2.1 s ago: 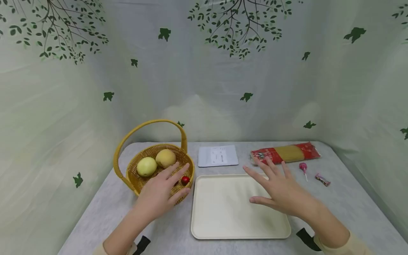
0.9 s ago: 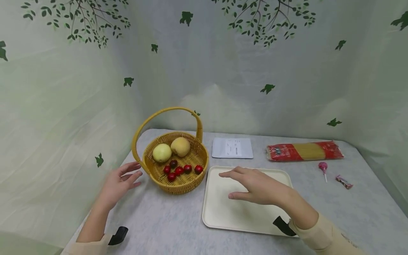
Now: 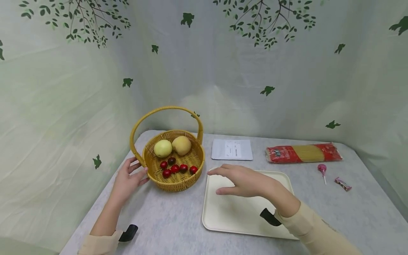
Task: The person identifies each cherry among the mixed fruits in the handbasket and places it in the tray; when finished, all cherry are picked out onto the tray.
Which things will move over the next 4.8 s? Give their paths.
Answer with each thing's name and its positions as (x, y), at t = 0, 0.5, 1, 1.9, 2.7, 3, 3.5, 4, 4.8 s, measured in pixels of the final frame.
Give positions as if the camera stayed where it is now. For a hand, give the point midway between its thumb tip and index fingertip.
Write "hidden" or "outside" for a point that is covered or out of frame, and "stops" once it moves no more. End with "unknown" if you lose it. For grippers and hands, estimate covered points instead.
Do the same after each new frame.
red cherry: (184, 169) (184, 169) (184, 169) (184, 169) (182, 164) (183, 163) (186, 161) (188, 158) (209, 159)
left hand: (139, 162) (141, 169) (147, 170) stops
right hand: (206, 183) (202, 184) (201, 185) (173, 161) (170, 166) (171, 169) (172, 166) (180, 159) (202, 160)

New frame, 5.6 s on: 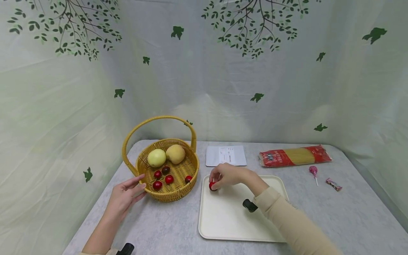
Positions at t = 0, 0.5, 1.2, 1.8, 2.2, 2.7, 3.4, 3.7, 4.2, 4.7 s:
right hand: (206, 187) (204, 190) (203, 189) (201, 175) (191, 171) (173, 170) (160, 177) (157, 180) stops

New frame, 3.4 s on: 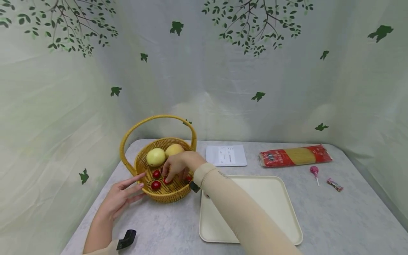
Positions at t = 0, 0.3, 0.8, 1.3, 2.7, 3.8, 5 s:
red cherry: (168, 181) (167, 181) (166, 184) (166, 184) (179, 167) (207, 162) (226, 187)
right hand: (159, 178) (157, 181) (156, 183) (158, 183) (171, 168) (198, 166) (218, 190)

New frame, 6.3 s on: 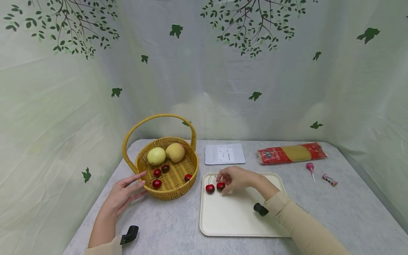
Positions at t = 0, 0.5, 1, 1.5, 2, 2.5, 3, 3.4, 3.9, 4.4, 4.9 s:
red cherry: (188, 178) (188, 178) (188, 178) (188, 178) (188, 178) (178, 178) (172, 181) (174, 180) (174, 176) (182, 168) (191, 160)
right hand: (214, 188) (213, 177) (193, 166) (173, 172) (170, 176) (164, 177) (162, 181) (165, 182) (163, 178) (167, 168) (183, 163)

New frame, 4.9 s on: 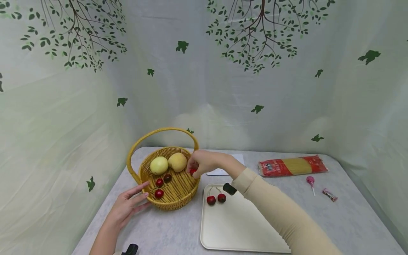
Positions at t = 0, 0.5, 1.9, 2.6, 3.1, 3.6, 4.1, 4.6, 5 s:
red cherry: (193, 172) (215, 172) (234, 197) stops
right hand: (186, 175) (206, 176) (227, 200) (226, 199) (227, 199) (211, 180) (176, 177) (161, 176) (158, 180)

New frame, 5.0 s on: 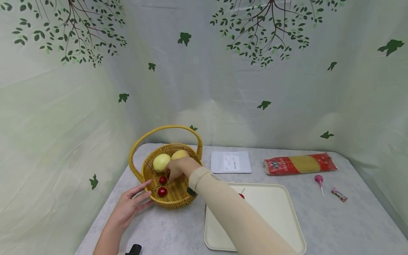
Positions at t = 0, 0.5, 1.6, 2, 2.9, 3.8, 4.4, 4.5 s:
red cherry: (169, 176) hidden hidden hidden (189, 165) (214, 169) (233, 176) (236, 178)
right hand: (161, 178) (162, 182) (168, 180) (170, 178) (182, 169) (206, 174) (224, 179) (228, 181)

